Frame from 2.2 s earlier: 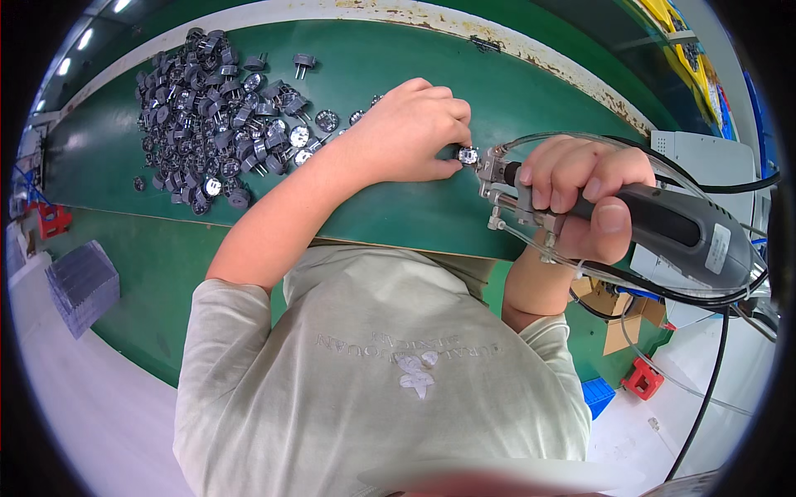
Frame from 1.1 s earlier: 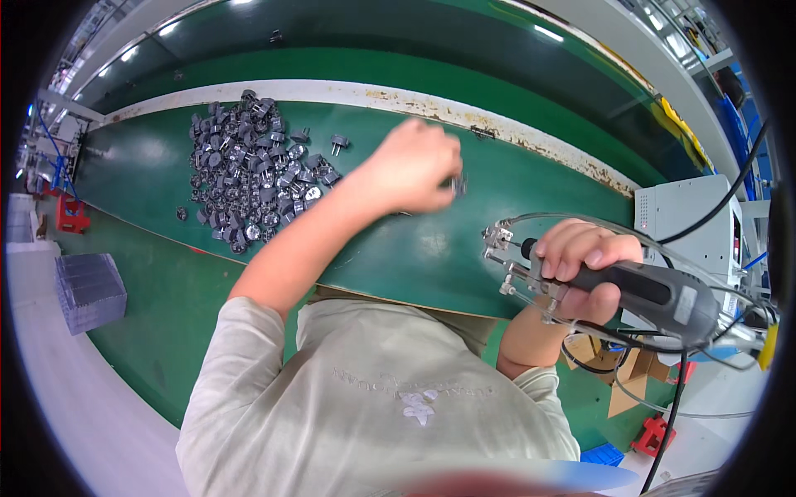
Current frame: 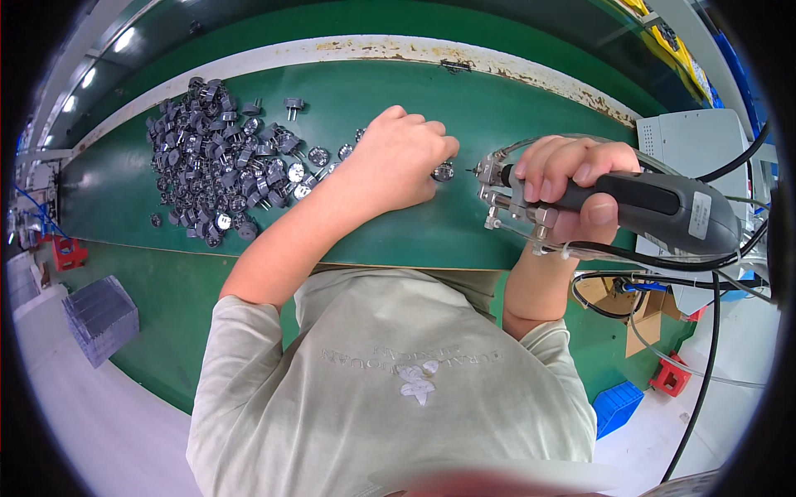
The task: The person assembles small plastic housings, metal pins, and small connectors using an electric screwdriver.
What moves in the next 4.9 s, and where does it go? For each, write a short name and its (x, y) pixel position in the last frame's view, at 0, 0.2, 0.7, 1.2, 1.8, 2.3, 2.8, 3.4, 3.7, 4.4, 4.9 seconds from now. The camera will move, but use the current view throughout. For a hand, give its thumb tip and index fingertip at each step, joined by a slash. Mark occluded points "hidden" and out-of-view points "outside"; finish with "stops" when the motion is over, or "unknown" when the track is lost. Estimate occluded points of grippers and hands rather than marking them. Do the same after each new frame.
grey electric screwdriver: (628, 201) (623, 197) (613, 188) (604, 193) (625, 217) (603, 205) (595, 204) (584, 204) (574, 193) (628, 212) (636, 216)
round black two-pin plug: (443, 171) (439, 171) (431, 174) (431, 174) (426, 175) (425, 175) (421, 175) (420, 171) (425, 178) outside hidden
round black two-pin plug: hidden hidden hidden hidden hidden hidden hidden hidden hidden (366, 159) (438, 159)
left hand: (424, 176)/(440, 156) (431, 184)/(438, 161) (437, 188)/(441, 168) (439, 185)/(441, 169) (434, 186)/(439, 169) (434, 182)/(440, 168) (434, 185)/(440, 168) (434, 183)/(440, 167) (433, 187)/(439, 173) (368, 166)/(378, 138) (434, 177)/(437, 149)
right hand: (591, 214)/(585, 174) (575, 203)/(578, 175) (571, 189)/(568, 170) (513, 178)/(538, 171) (617, 258)/(590, 196) (570, 218)/(552, 186) unknown

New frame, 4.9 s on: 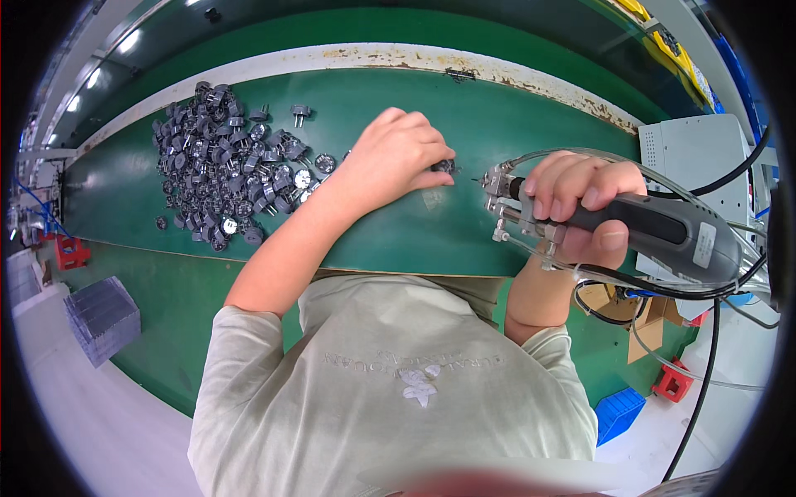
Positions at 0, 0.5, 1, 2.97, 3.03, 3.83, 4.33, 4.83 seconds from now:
grey electric screwdriver: (637, 221) (636, 214) (623, 200) (604, 210) (603, 209) (602, 206) (604, 210) (588, 201)
round black two-pin plug: (444, 166) (440, 170) (441, 177) (433, 178) (433, 178) (432, 175) (434, 176) (429, 171)
left hand: (440, 184)/(443, 157) (433, 184)/(440, 159) (440, 192)/(439, 172) stops
right hand: (609, 260)/(592, 196) (615, 234)/(589, 186) (587, 211)/(573, 178) (574, 227)/(552, 193) (575, 229)/(551, 193) (573, 231)/(553, 194) (573, 242)/(554, 199) (518, 197)/(520, 187)

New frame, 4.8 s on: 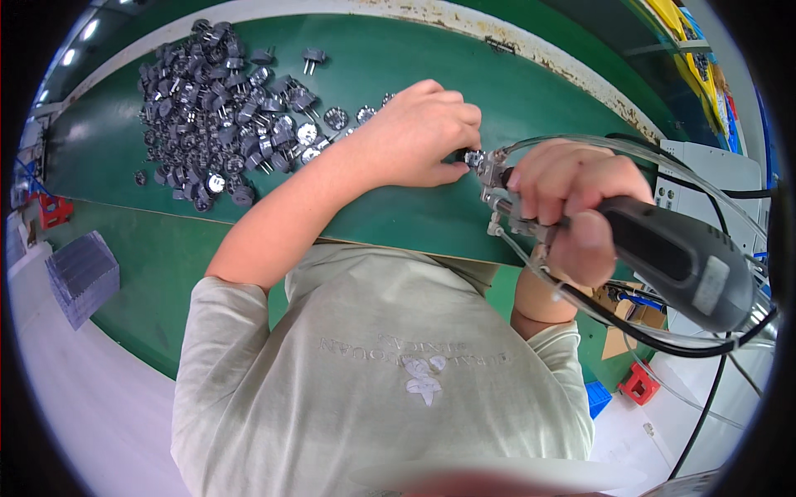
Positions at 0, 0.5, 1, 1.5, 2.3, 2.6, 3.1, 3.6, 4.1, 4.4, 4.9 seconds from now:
grey electric screwdriver: (647, 240) (675, 291) (666, 273) (673, 258) (660, 234) (656, 233) (676, 261) (658, 245) (649, 249) (638, 258) (664, 290)
round black two-pin plug: (474, 158) (502, 71) outside hidden hidden hidden hidden hidden hidden hidden hidden
round black two-pin plug: hidden hidden (443, 123) (501, 167) (481, 172) (481, 170) (476, 173) (478, 168) (472, 174) (484, 168) (486, 61)
left hand: (459, 167)/(469, 151) (459, 86)/(464, 62) (414, 125)/(424, 104) (460, 162)/(481, 136) (459, 176)/(470, 157) (461, 176)/(470, 157) (459, 175)/(469, 155) (457, 172)/(469, 155) (456, 175)/(467, 160) (459, 170)/(465, 156) (458, 70)/(458, 51)
right hand: (585, 220)/(574, 200) (646, 329)/(654, 237) (626, 281)/(630, 225) (647, 254)/(637, 224) (627, 231)/(622, 203) (618, 215)/(607, 200) (651, 290)/(640, 217) (626, 261)/(613, 210) (613, 261)/(600, 219) (564, 229)/(568, 209) (628, 322)/(625, 247)

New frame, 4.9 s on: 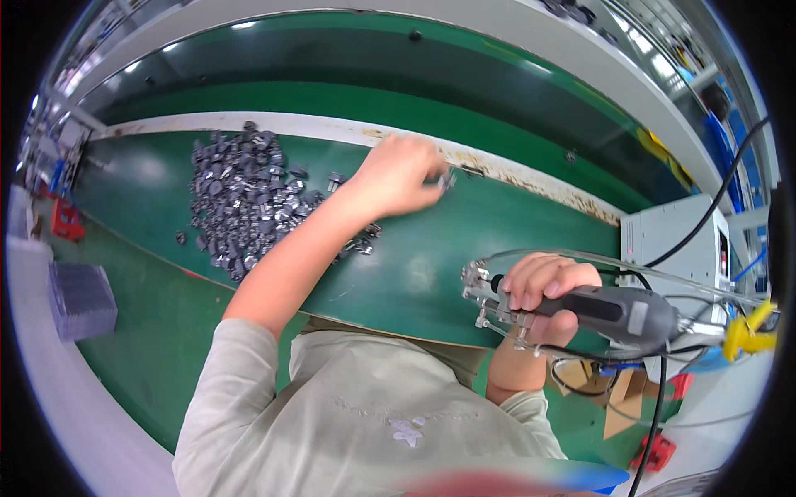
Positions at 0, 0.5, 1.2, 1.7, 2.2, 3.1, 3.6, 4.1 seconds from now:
grey electric screwdriver: (591, 307) (568, 286) (587, 280) (584, 276) (579, 272) (578, 279) (577, 277) (568, 279)
round black two-pin plug: (445, 181) (458, 69) hidden hidden hidden hidden hidden hidden
round black two-pin plug: hidden (388, 230) (448, 252) (448, 261) stops
left hand: (438, 186)/(438, 170) (383, 236)/(390, 226) (441, 263)/(452, 241) (440, 269)/(444, 248) (439, 269)/(444, 254) stops
right hand: (561, 334)/(554, 288) (527, 309)/(533, 269) (564, 295)/(553, 264) (556, 287)/(547, 263) (555, 283)/(545, 260) (519, 274)/(533, 262) (556, 292)/(542, 265) (541, 293)/(528, 272)

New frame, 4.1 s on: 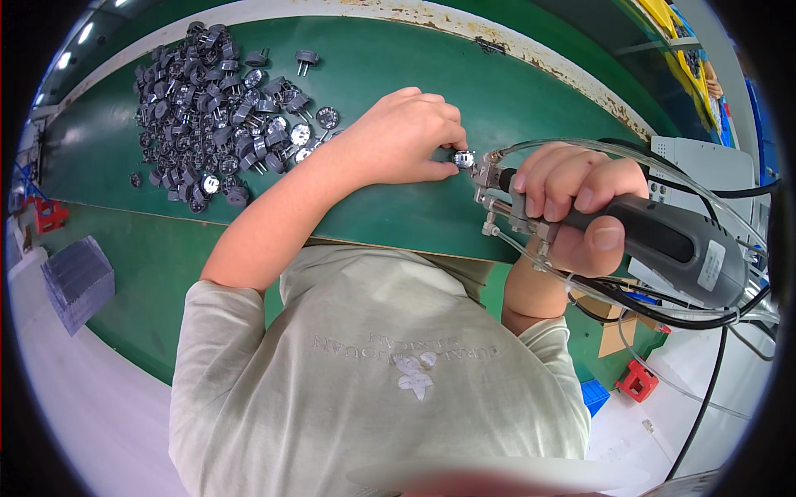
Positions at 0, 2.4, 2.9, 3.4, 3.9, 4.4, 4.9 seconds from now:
grey electric screwdriver: (644, 230) (664, 220) (653, 217) (667, 238) (662, 226) (655, 227) (654, 228)
right hand: (607, 242)/(587, 201) (637, 212)/(608, 206) (602, 201)/(602, 184) (613, 225)/(616, 187) (638, 241)/(612, 194) (621, 240)/(600, 197) (624, 246)/(599, 197)

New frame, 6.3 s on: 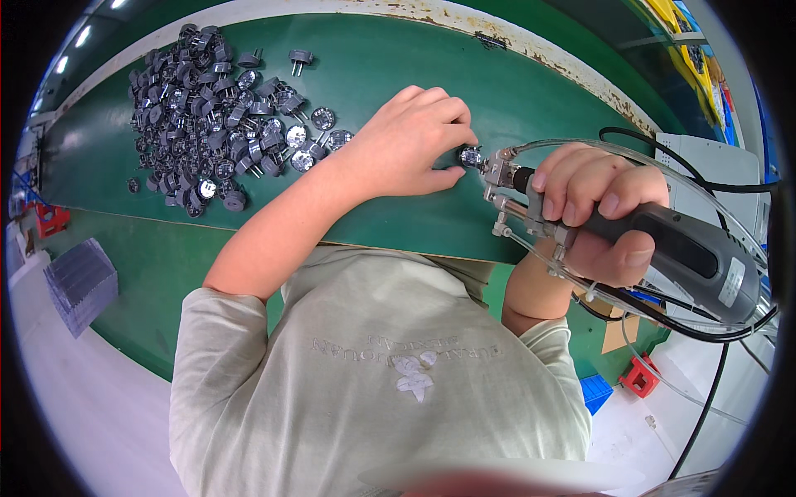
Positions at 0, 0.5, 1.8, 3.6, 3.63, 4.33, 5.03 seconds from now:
grey electric screwdriver: (663, 239) (664, 246) (656, 236) (619, 196) (624, 198) (613, 201) (619, 203)
round black two-pin plug: (470, 155) (473, 159) outside hidden hidden hidden hidden
left hand: (455, 168)/(468, 143) (457, 168)/(467, 147) (387, 9)/outside outside outside unknown
right hand: (637, 280)/(612, 204) (644, 271)/(611, 211) (625, 267)/(620, 191) (548, 191)/(577, 172) (552, 192)/(579, 173) (542, 193)/(574, 168) (551, 197)/(577, 168)

